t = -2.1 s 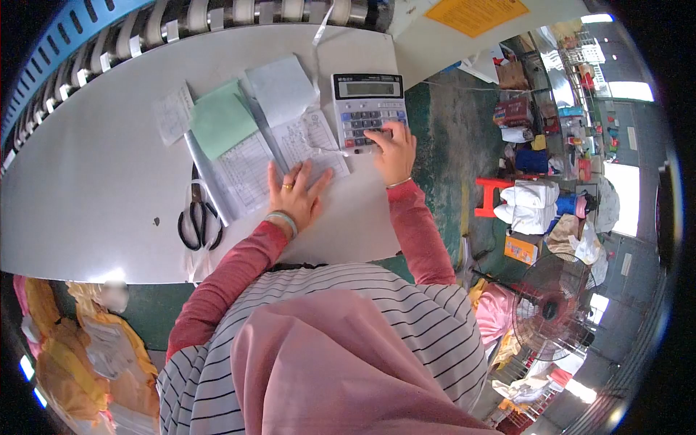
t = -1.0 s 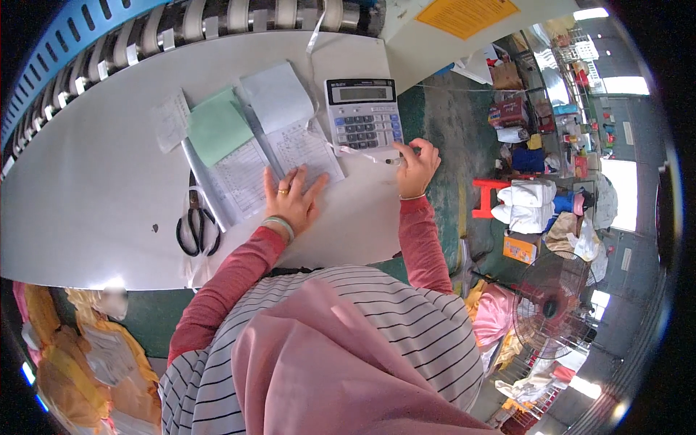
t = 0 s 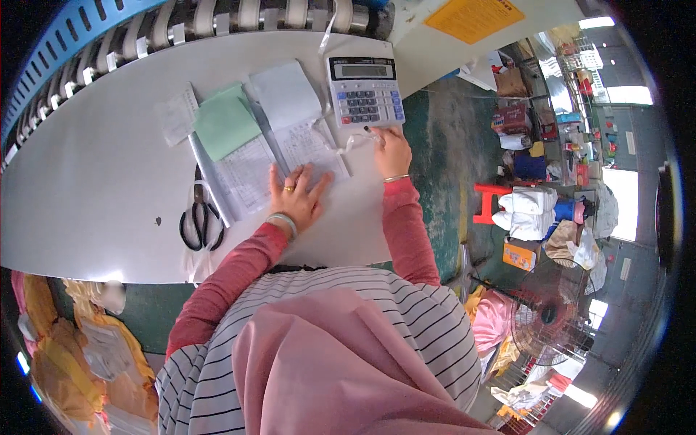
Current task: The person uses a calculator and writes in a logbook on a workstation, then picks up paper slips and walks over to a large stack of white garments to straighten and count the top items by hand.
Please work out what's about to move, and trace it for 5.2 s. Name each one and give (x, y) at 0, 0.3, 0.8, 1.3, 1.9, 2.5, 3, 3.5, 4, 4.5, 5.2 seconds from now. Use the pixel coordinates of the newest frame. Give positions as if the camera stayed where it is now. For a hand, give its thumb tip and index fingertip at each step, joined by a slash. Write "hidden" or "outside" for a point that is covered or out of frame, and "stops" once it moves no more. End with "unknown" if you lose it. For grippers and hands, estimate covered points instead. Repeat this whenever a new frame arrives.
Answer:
pen with white ribbon tether: (372, 133) (442, 137) (369, 129) (350, 129) (347, 129) (346, 128) (349, 130) (418, 131) (395, 116) (356, 126) (376, 119)
right hand: (379, 138)/(374, 129) (456, 121)/(429, 122) (339, 125)/(343, 127) (324, 128)/(334, 132) (324, 130)/(334, 134) (325, 130)/(336, 135) (325, 130)/(337, 134) (416, 112)/(414, 107) (387, 112)/(384, 107) (364, 120)/(353, 112) (386, 112)/(378, 101)

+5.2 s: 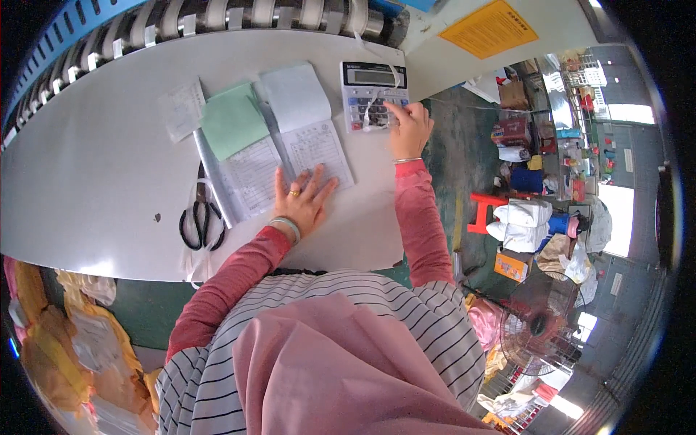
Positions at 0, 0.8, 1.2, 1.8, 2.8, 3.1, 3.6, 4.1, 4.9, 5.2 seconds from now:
pen with white ribbon tether: (383, 127) (387, 126) (367, 135) (381, 140) (392, 138) (395, 143) (400, 138) (389, 134) (359, 136) (359, 142)
right hand: (393, 120)/(386, 109) (397, 124)/(389, 112) (380, 130)/(367, 116) (393, 137)/(387, 129) (401, 134)/(394, 122) (406, 141)/(401, 128) (413, 139)/(407, 124) (382, 134)/(377, 124) (333, 132)/(341, 136) (337, 135)/(343, 142)

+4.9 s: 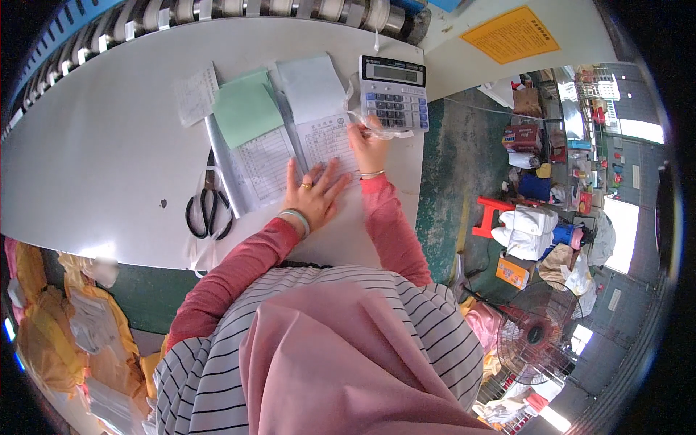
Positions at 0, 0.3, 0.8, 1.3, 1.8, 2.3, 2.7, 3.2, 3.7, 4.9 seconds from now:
pen with white ribbon tether: (376, 132) (375, 138) (373, 137) (373, 138) (379, 139) (376, 137) (397, 150) (400, 166) (382, 142) (403, 129)
right hand: (350, 125)/(358, 131) (353, 130)/(359, 136) (350, 133)/(363, 140) (350, 133)/(361, 140) (352, 132)/(364, 139) (352, 132)/(363, 138) (373, 130)/(378, 129) (388, 154)/(384, 148) (393, 145)/(381, 123) (410, 130)/(404, 116)

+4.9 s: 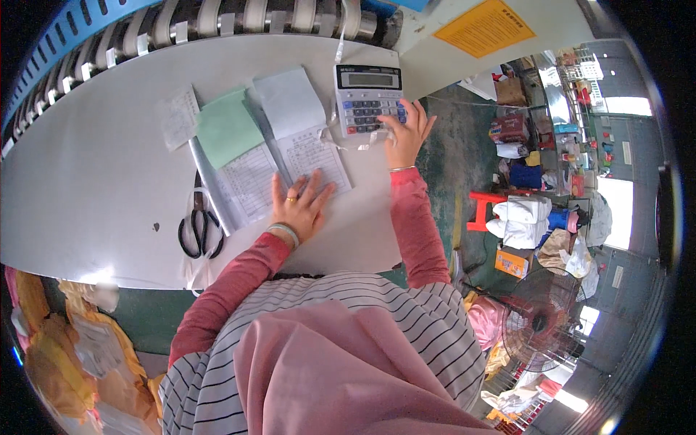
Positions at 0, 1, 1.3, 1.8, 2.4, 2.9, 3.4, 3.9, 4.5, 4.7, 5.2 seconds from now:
pen with white ribbon tether: (384, 134) (367, 135) (395, 145) (375, 116) (399, 142) (400, 138) (359, 159) (376, 158) (364, 141) (356, 131) (373, 160)
right hand: (391, 133)/(384, 120) (375, 137)/(365, 124) (395, 143)/(386, 129) (383, 120)/(375, 106) (403, 140)/(392, 126) (402, 143)/(397, 130) (361, 159)/(350, 143) (381, 156)/(369, 139) (372, 139)/(362, 125) (364, 134)/(355, 124) (382, 146)/(366, 139)

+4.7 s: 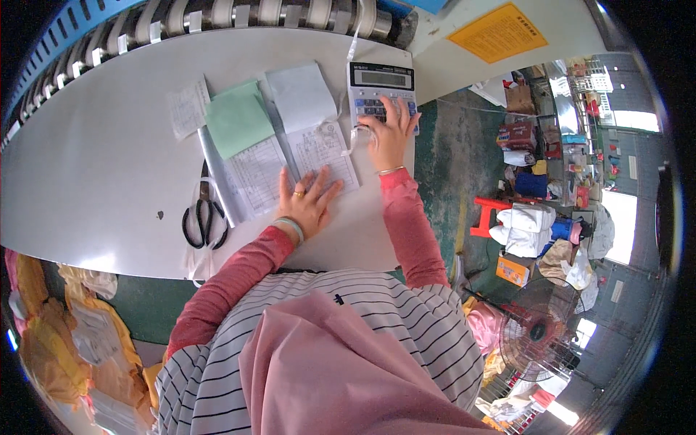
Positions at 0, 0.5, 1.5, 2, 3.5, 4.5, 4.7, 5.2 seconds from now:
pen with white ribbon tether: (365, 129) (382, 159) (404, 124) (383, 138) (375, 151) (366, 149) stops
right hand: (373, 132)/(365, 122) (390, 145)/(375, 138) (407, 128)/(401, 117) (386, 137)/(379, 125) (375, 134)/(367, 147) (338, 144)/(350, 149) stops

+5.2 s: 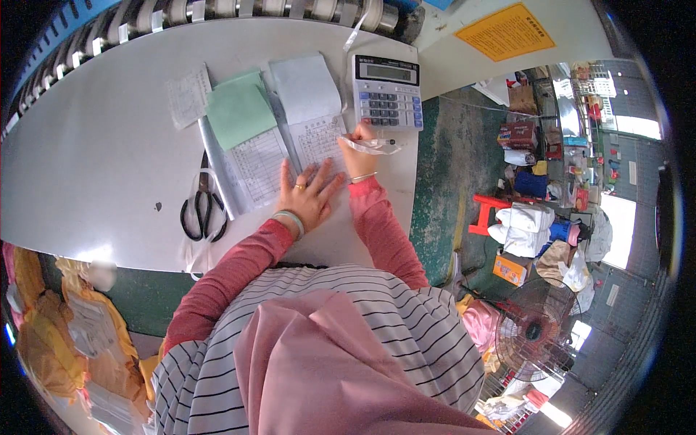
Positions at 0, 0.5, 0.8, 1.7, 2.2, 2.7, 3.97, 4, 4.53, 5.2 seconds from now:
pen with white ribbon tether: (368, 144) (397, 152) (401, 156) (396, 133) (385, 120) (397, 136) (397, 128) (397, 125) (412, 144) (396, 150)
right hand: (341, 137)/(354, 143) (376, 129)/(379, 131) (399, 137)/(397, 125) (402, 129)/(395, 121) (392, 123)/(387, 109) (410, 131)/(402, 119) (406, 131)/(396, 122) (406, 127)/(397, 118) (419, 142)/(416, 130) (388, 146)/(385, 138)

